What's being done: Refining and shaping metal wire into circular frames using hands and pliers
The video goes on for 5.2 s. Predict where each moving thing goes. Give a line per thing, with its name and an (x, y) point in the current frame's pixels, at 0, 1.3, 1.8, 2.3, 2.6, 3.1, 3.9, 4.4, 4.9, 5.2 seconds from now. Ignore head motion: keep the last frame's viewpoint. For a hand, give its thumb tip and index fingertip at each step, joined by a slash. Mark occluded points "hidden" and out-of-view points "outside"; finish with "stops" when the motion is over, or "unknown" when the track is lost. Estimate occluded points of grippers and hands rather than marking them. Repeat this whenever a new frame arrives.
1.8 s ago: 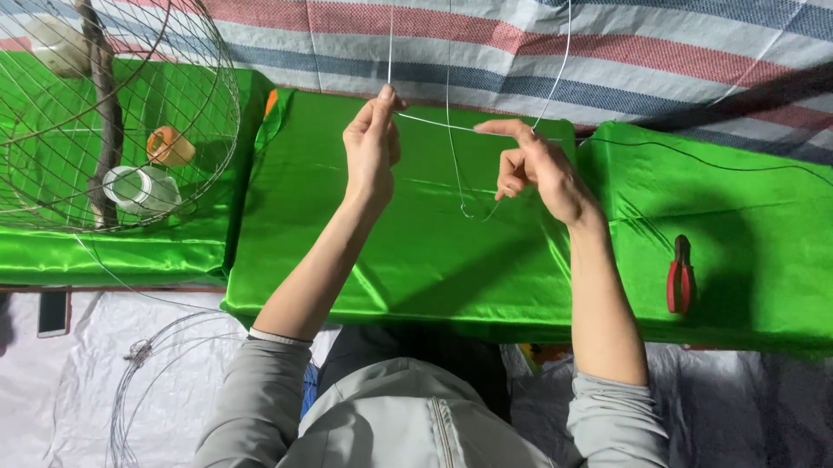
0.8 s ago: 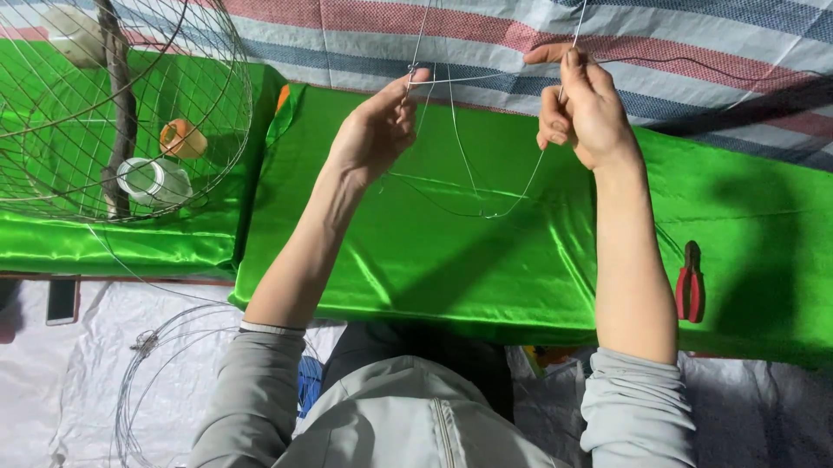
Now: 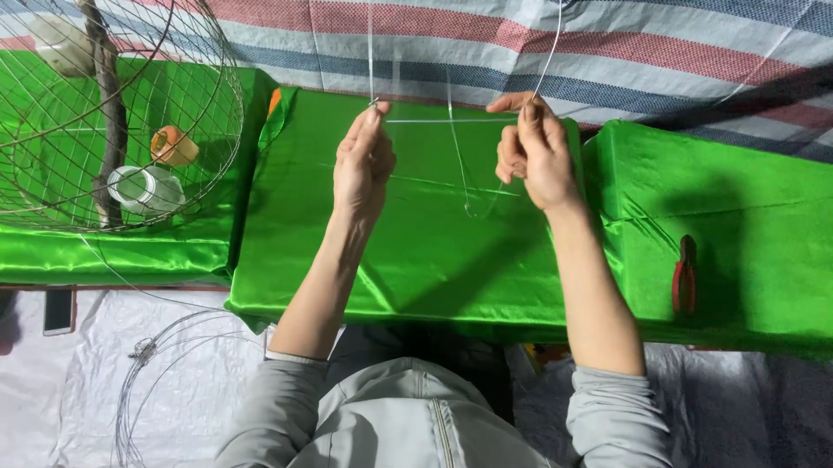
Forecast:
silver wire frame of joined hoops: (453, 121) (429, 156) (408, 151) (411, 129) (415, 110) (430, 149) (442, 142) (461, 103) (453, 108) (444, 108)
left hand: (372, 116)/(387, 106) (340, 165)/(353, 158) (321, 167)/(333, 168) (329, 136)/(350, 140) (353, 109)/(370, 89) (378, 210)/(383, 205) (393, 175)/(401, 175) (391, 119)/(396, 155) (379, 153)/(383, 189) (372, 146)/(384, 180)
right hand: (530, 104)/(492, 105) (485, 166)/(458, 167) (458, 164)/(431, 166) (482, 129)/(452, 130) (512, 79)/(482, 82) (488, 194)/(470, 202) (520, 179)/(497, 183) (567, 72)/(538, 83) (522, 55)/(499, 72) (518, 44)/(495, 67)

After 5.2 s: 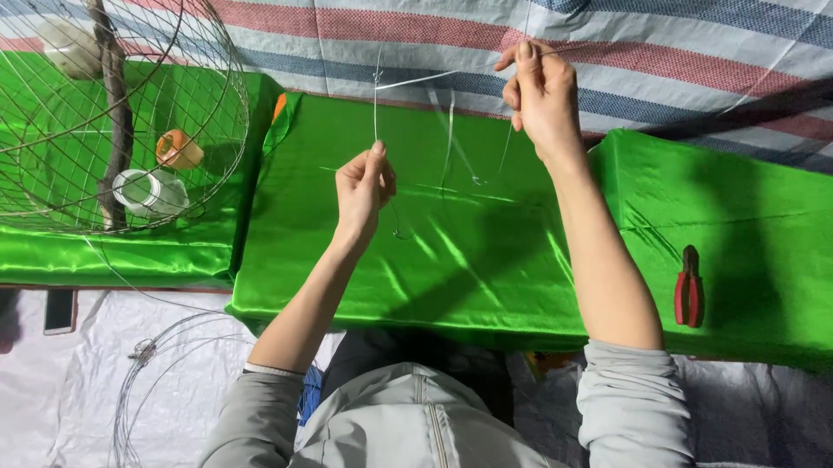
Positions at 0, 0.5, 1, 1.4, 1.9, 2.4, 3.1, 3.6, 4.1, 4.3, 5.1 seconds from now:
silver wire frame of joined hoops: (449, 107) (446, 104) (435, 113) (425, 110) (417, 114) (422, 121) (418, 124) (419, 122) (422, 117) (425, 117) (413, 124)
left hand: (377, 144)/(388, 179) (384, 137)/(393, 113) (360, 117)/(375, 118) (346, 105)/(355, 108) (334, 102)/(341, 103) (336, 118)/(344, 128) (333, 140)/(346, 183) (336, 136)/(351, 130) (330, 123)/(344, 149) (327, 122)/(336, 163) (322, 122)/(324, 117)
right hand: (524, 43)/(500, 66) (520, 22)/(495, 48) (491, 42)/(479, 75) (472, 54)/(464, 86) (467, 50)/(457, 82) (465, 58)/(452, 83) (458, 63)/(446, 88) (460, 70)/(450, 96) (467, 63)/(453, 89) (468, 60)/(454, 86) (455, 75)/(436, 84)

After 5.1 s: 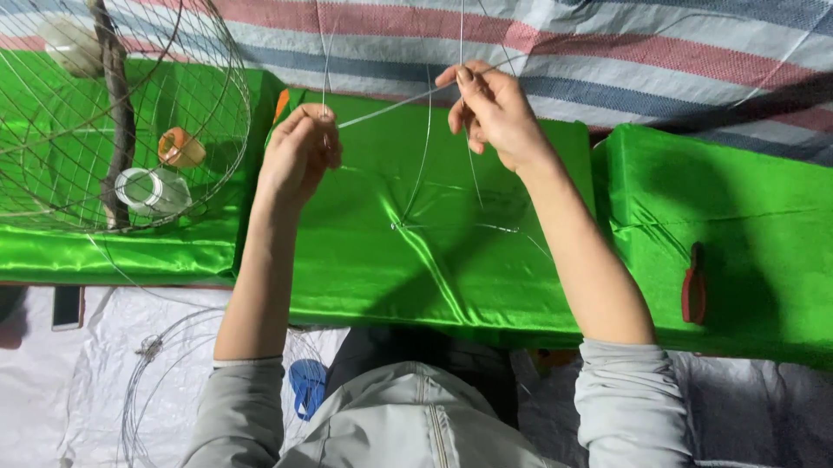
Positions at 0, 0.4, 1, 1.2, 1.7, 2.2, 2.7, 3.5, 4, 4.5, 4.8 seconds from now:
silver wire frame of joined hoops: (416, 124) (415, 124) (413, 129) (416, 135) (414, 130) (413, 135) (408, 133) (449, 157) (439, 158) stops
left hand: (325, 121)/(327, 116) (317, 124)/(325, 106) (371, 96)/(339, 45) (432, 92)/(425, 87) (447, 80)/(444, 80) (430, 42)/(435, 51) (412, 46)/(416, 47) (346, 131)/(359, 126) (336, 149)/(355, 158) (336, 150)/(349, 166) (333, 153)/(345, 170)
right hand: (459, 74)/(440, 83) (461, 80)/(438, 78) (465, 69)/(426, 71) (466, 65)/(434, 55) (462, 61)/(437, 65) (507, 234)/(490, 247) (524, 157)/(500, 164) (562, 160)/(562, 145) (564, 164)/(557, 152) (566, 176)/(550, 173) (578, 168)/(549, 169)

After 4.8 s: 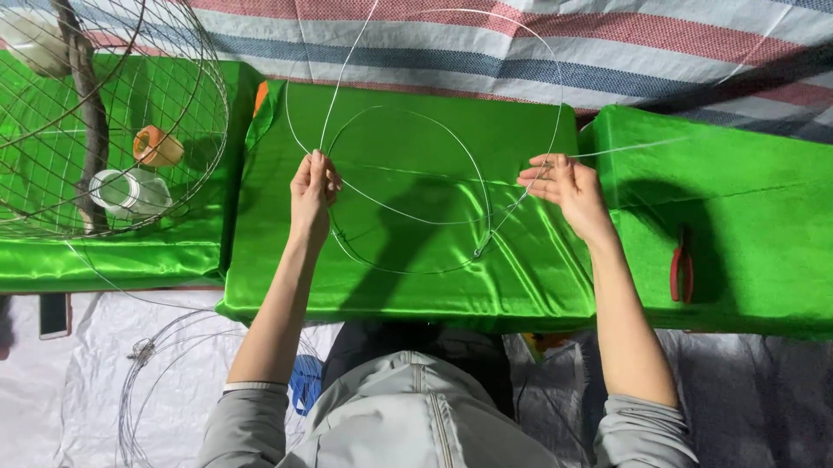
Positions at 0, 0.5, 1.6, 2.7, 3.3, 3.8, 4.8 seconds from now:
silver wire frame of joined hoops: (423, 156) (424, 160) (417, 157) (415, 161) (413, 161) (412, 160) (396, 163)
left hand: (316, 149)/(329, 167) (312, 152)/(326, 169) (298, 162)/(315, 173) (299, 158)/(314, 169) (299, 157)/(314, 167) (301, 160)/(315, 168) (279, 163)/(294, 173)
right hand: (566, 155)/(537, 157) (582, 154)/(543, 147) (569, 144)/(551, 158) (573, 137)/(550, 151) (550, 155)/(556, 129) (546, 163)/(554, 131) (665, 264)/(692, 265)

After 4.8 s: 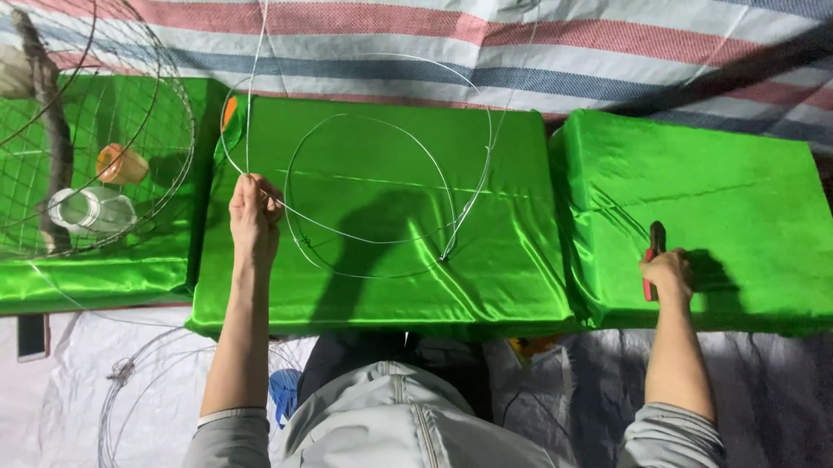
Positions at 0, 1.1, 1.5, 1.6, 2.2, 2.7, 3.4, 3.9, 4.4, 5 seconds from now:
red-handled pliers: (653, 257) (535, 184) (542, 185) (542, 185) (535, 181) (537, 181) (535, 186) (534, 189) (541, 192) (540, 194)
left hand: (247, 175)/(264, 185) (251, 178)/(268, 187) (250, 182)/(268, 191) (250, 183)/(268, 192) (250, 184)/(268, 193) (249, 184)/(267, 195) (248, 184)/(265, 195) (250, 184)/(267, 196) (249, 184)/(266, 196) (225, 142)/(251, 146)
right hand: (642, 263)/(668, 263) (534, 206)/(529, 180) (535, 205)/(525, 182) (536, 206)/(526, 183) (527, 198)/(522, 180) (528, 196)/(527, 186) (525, 193)/(525, 195) (524, 196)/(526, 201) (532, 201)/(536, 207) (531, 204)/(537, 197)

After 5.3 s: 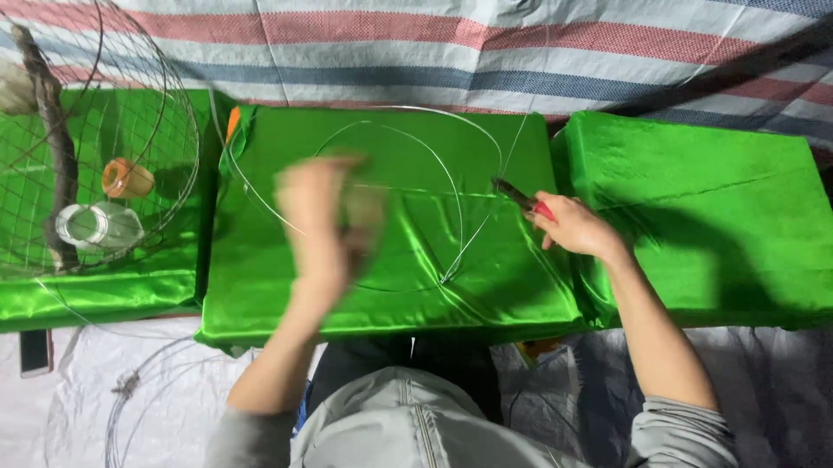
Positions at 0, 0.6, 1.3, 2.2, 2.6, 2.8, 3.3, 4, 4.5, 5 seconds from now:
silver wire frame of joined hoops: (371, 195) (364, 175) (373, 191) (374, 191) (372, 193) (370, 194) (371, 194) (382, 189) stops
red-handled pliers: (536, 208) (518, 212) (521, 225) (519, 224) (521, 223) (520, 222) (525, 218) (534, 220) stops
left hand: (351, 173)/(348, 169) (484, 211)/(480, 211) (482, 211)/(485, 217) (483, 216)/(487, 220) (483, 215)/(483, 220) (483, 216)/(482, 220) (485, 217)/(482, 222) (487, 220)/(492, 220) stops
right hand: (530, 220)/(529, 209) (515, 225)/(513, 212) (516, 240)/(523, 209) (517, 240)/(516, 227) (514, 234)/(512, 224) (516, 234)/(515, 225) (529, 231)/(527, 222) (528, 233)/(527, 212) (526, 231)/(528, 230) (528, 235)/(528, 216)

